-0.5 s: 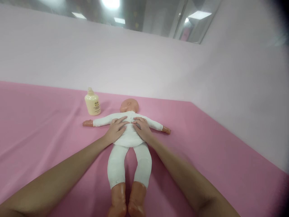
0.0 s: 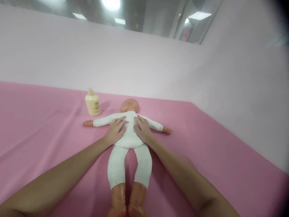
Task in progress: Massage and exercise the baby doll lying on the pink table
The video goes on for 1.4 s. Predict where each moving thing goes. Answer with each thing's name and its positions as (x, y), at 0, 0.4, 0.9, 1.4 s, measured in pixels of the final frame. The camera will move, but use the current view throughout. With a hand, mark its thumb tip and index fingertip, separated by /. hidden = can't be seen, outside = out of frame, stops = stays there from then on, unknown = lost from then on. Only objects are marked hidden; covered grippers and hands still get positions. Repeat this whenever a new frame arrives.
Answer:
left hand: (126, 127)/(129, 123) (128, 135)/(129, 136) (124, 124)/(121, 119) (124, 124)/(122, 116)
right hand: (135, 125)/(133, 119) (129, 137)/(132, 138) (133, 127)/(137, 118) (138, 124)/(143, 118)

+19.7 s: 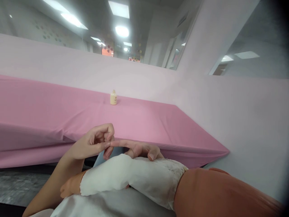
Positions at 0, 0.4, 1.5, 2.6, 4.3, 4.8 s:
left hand: (113, 143)/(106, 141) (111, 143)/(106, 142) (111, 143)/(108, 146) (108, 145)/(108, 150) (130, 147)/(121, 151) (127, 142)/(124, 145)

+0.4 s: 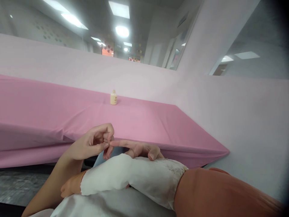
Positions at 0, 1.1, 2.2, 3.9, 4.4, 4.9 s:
left hand: (112, 143)/(107, 142) (111, 143)/(109, 146) (108, 145)/(109, 150) (130, 147)/(121, 151) (127, 142)/(125, 145) (122, 138)/(121, 139)

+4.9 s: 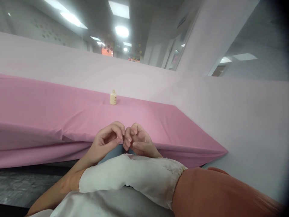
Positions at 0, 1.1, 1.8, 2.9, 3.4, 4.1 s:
left hand: (121, 138)/(120, 140) (122, 139)/(115, 140) (122, 141)/(113, 139) (122, 141)/(112, 141) (114, 132)/(114, 133) (118, 140)/(119, 141)
right hand: (133, 143)/(136, 134) (133, 143)/(139, 132) (131, 148)/(138, 133) (132, 145)/(138, 134) (135, 139)/(129, 132) (140, 141)/(139, 143)

